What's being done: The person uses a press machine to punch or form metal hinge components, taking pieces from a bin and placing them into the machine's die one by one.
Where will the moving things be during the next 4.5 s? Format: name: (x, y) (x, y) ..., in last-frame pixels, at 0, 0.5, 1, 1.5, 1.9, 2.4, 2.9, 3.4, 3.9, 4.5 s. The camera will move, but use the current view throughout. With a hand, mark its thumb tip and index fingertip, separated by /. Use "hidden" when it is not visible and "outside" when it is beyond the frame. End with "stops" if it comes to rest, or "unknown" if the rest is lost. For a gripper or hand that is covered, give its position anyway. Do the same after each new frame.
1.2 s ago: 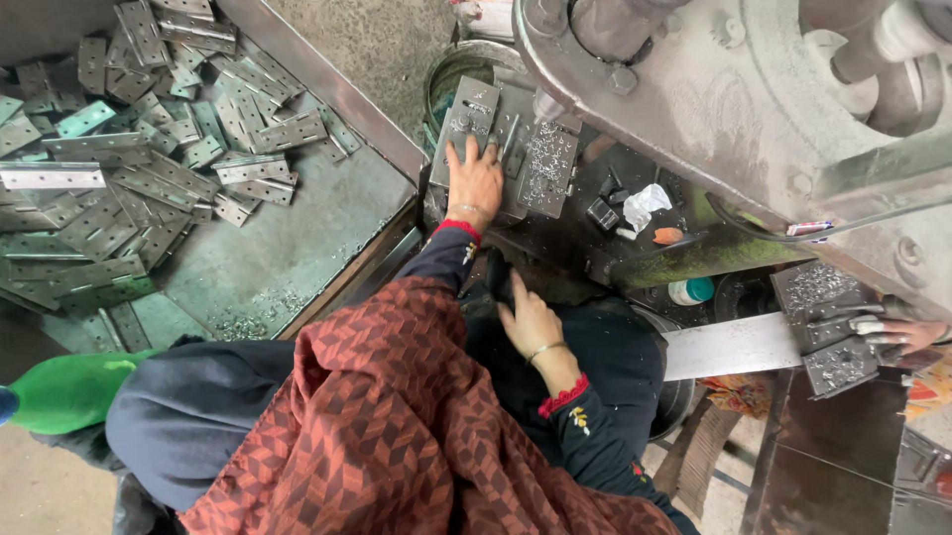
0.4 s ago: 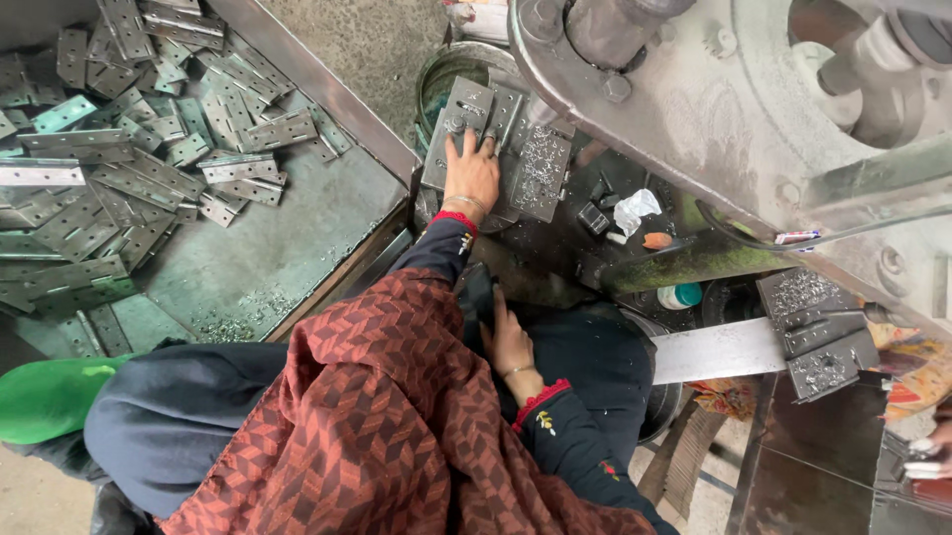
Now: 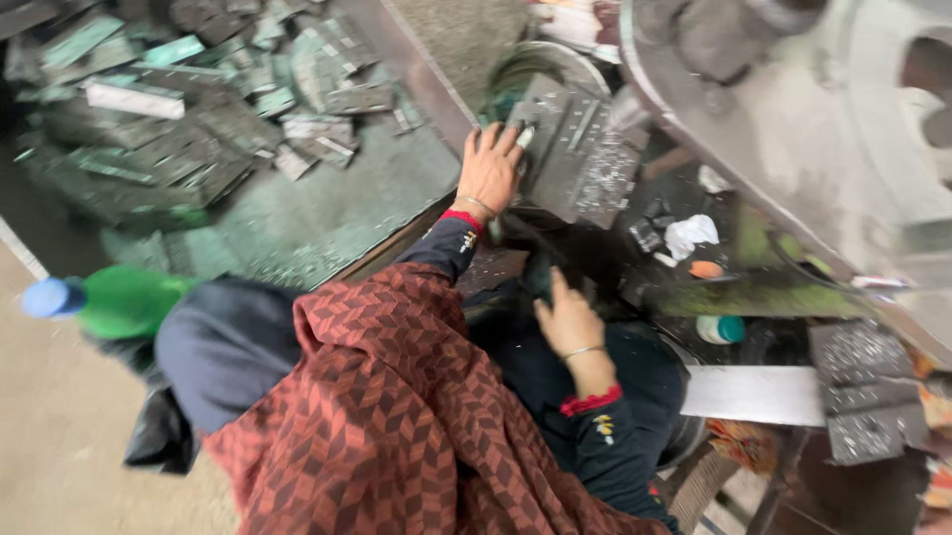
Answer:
steel hinge with holes: (582, 125) (582, 125) (582, 125) (582, 125) (582, 125) (582, 125) (592, 111) (593, 103) (597, 98) hidden
steel hinge with holes: (317, 132) (319, 124) (358, 160) (499, 120) (574, 180) (564, 175) (570, 160) (574, 153) (579, 146) (582, 148)
press lever with black grip: (538, 276) (536, 258) (539, 258) (544, 266) (544, 276) (543, 274) (526, 291) (533, 282) (542, 270) (544, 266)
left hand: (515, 173)/(521, 142) (338, 153)/(319, 133) (349, 157)/(352, 147) (479, 148)/(477, 122) (557, 220)/(558, 201) (547, 212)/(542, 198) (551, 194)/(548, 183) (555, 180)/(555, 168) (555, 176)/(565, 151) (558, 184)/(558, 161)
right hand: (537, 301)/(557, 267) (541, 283)/(552, 253) (544, 283)/(554, 254) (542, 292)/(554, 263) (543, 294)/(552, 272) (541, 294)/(554, 262) (521, 322)/(547, 282) (522, 312)/(550, 278) (534, 295)/(557, 269) (533, 289)/(559, 265)

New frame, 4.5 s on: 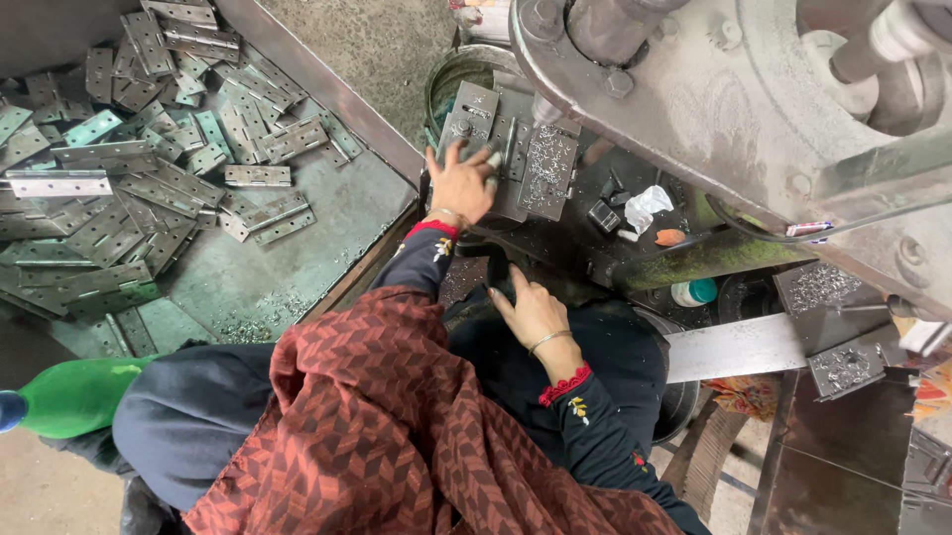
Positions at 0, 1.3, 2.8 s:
steel hinge with holes: (510, 146) (514, 123) (521, 192)
press lever with black grip: (498, 269) (487, 295) (502, 296)
left hand: (496, 185)/(491, 162) (494, 166)/(499, 141) (482, 192)/(482, 169)
right hand: (492, 294)/(514, 264) (486, 323)/(506, 286) (549, 214)/(558, 200)

